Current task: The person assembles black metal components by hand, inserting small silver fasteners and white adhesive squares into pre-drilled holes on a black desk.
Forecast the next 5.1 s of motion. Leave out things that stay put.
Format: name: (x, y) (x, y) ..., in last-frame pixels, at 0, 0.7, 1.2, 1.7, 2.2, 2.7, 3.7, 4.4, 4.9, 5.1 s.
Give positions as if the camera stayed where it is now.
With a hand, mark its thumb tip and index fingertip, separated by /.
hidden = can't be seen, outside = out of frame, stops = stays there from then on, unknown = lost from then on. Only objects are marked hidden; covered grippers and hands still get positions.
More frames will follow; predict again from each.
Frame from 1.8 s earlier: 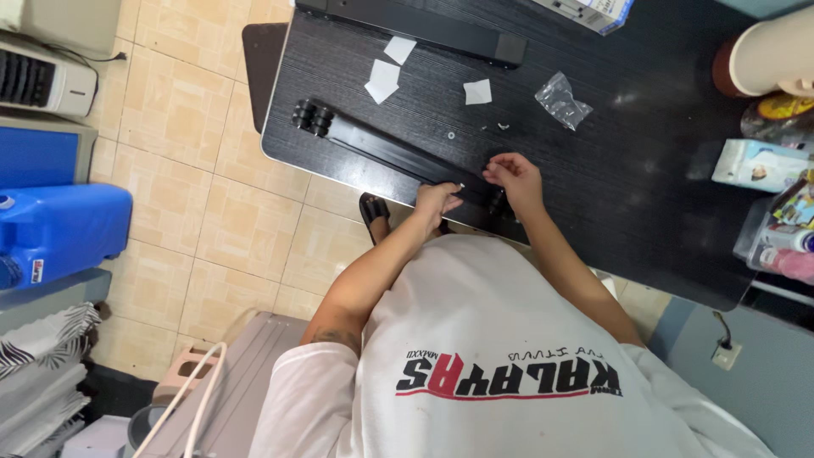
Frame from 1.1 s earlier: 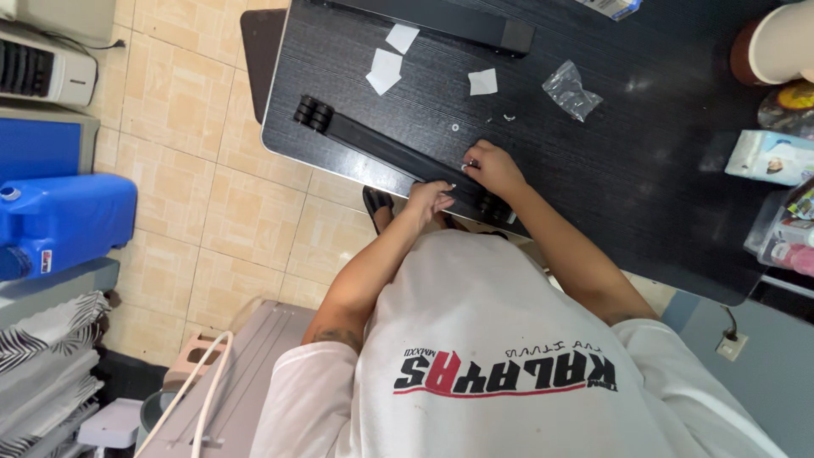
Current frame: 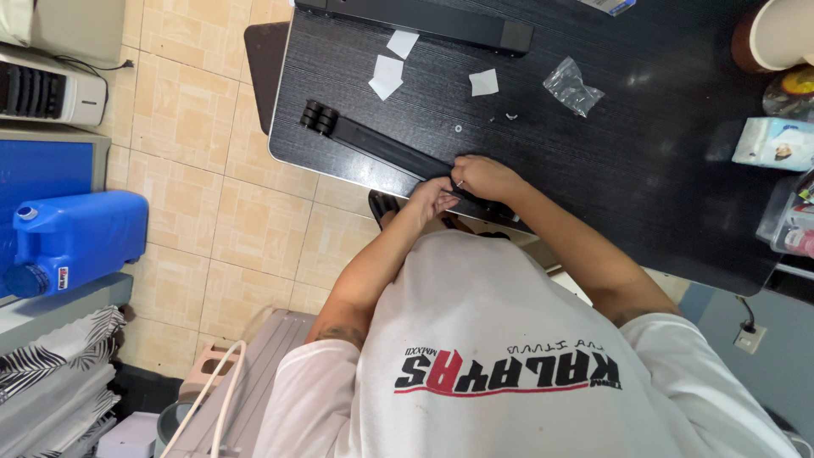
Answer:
right hand: (459, 181)/(462, 183) (472, 171)/(465, 154) (468, 185)/(464, 179) (470, 190)/(469, 181) (466, 194)/(463, 192) (465, 193)/(465, 193) (462, 191)/(462, 191) (464, 195)/(456, 191) (460, 195)/(460, 195) (460, 193)/(465, 195)

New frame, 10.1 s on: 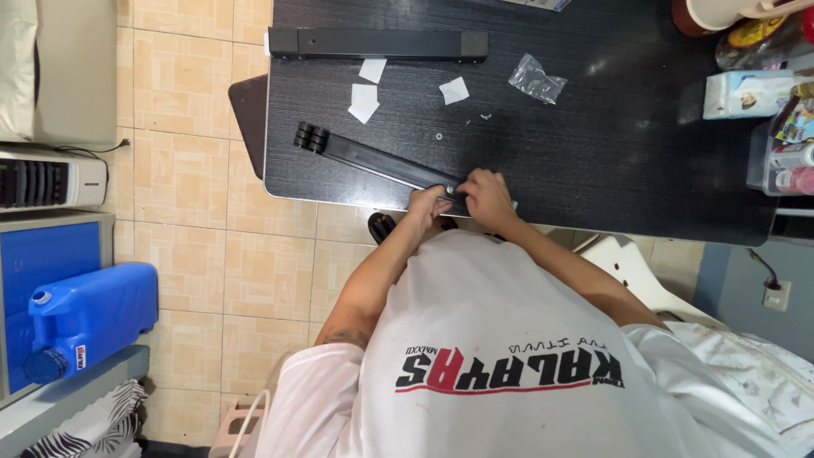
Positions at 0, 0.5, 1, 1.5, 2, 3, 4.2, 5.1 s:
left hand: (445, 187)/(447, 189) (443, 186)/(446, 189) (443, 185)/(446, 188) (442, 186)/(443, 189) (445, 181)/(446, 183) (445, 177)/(442, 178) (431, 163)/(440, 171) (320, 163)/(276, 150)
right hand: (469, 195)/(459, 192) (464, 190)/(459, 190) (447, 187)/(453, 188) (452, 190)/(455, 191) (447, 175)/(454, 174) (463, 178)/(459, 177) (457, 185)/(441, 153) (503, 173)/(497, 159)

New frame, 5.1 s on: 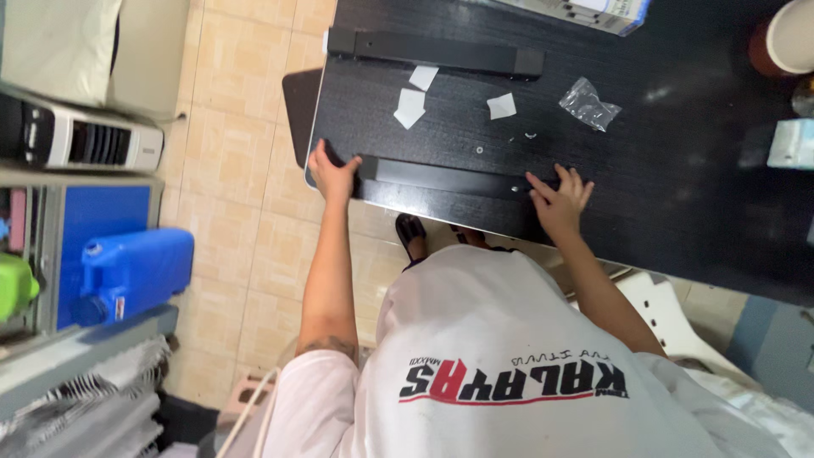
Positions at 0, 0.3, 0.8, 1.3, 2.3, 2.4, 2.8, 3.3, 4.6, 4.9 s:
left hand: (356, 159)/(318, 141) (345, 158)/(321, 148) (333, 156)/(332, 164) (330, 160)/(329, 167) (322, 156)/(321, 160) (322, 156)/(321, 162) (337, 160)/(311, 155) (453, 212)/(452, 172) (535, 212)/(549, 181) (537, 212)/(551, 180)
right hand: (532, 192)/(528, 178) (516, 192)/(514, 176) (551, 191)/(559, 185) (551, 193)/(553, 199) (542, 194)/(545, 197) (539, 194)/(543, 196) (554, 193)/(549, 200) (549, 199)/(553, 197) stops

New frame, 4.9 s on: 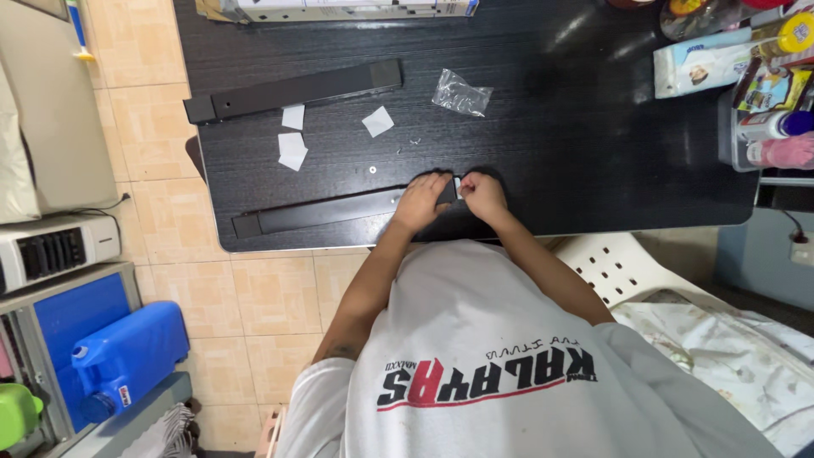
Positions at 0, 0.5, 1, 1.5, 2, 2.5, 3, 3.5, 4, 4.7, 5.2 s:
black metal roller bar: (347, 207) (346, 210) (347, 206) (347, 205) (346, 202) (346, 200) (346, 201) (329, 208) (339, 205) (337, 203) (326, 206)
left hand: (448, 208)/(450, 175) (448, 211)/(449, 168) (435, 208)/(439, 177) (435, 200)/(435, 175) (431, 197)/(432, 171) (426, 199)/(432, 175) (380, 211)/(373, 176) (354, 221)/(351, 191) (362, 221)/(357, 190) (346, 217)/(350, 190) (346, 198)/(324, 173)
right hand: (460, 187)/(462, 185) (460, 187)/(462, 188) (460, 185)/(466, 187) (467, 180)/(462, 182) (463, 179)/(458, 180) (456, 181)/(464, 182) (456, 184)/(462, 184) (438, 192)/(446, 192) (446, 191)/(455, 190) (417, 215)/(403, 186) (384, 157)/(385, 136)

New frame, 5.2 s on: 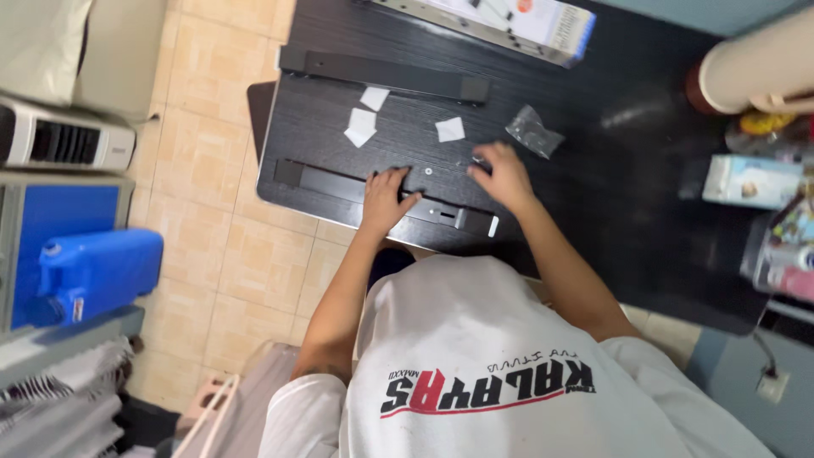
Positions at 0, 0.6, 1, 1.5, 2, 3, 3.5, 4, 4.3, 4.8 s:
black metal roller bar: (384, 75) (391, 71) (378, 67) (386, 123) (401, 177) stops
left hand: (421, 198)/(407, 168) (369, 140)/(363, 127) (351, 22)/(342, 24) (398, 135)/(408, 119) (431, 198)/(423, 171) (255, 162)/(246, 156) (268, 162)/(272, 157) (280, 159)/(276, 156) stops
right hand: (470, 172)/(476, 153) (414, 85)/(411, 49) (401, 108)/(412, 71) (511, 126)/(513, 115) (500, 188)/(495, 180) (515, 211)/(513, 208) (509, 213)/(508, 210) stops

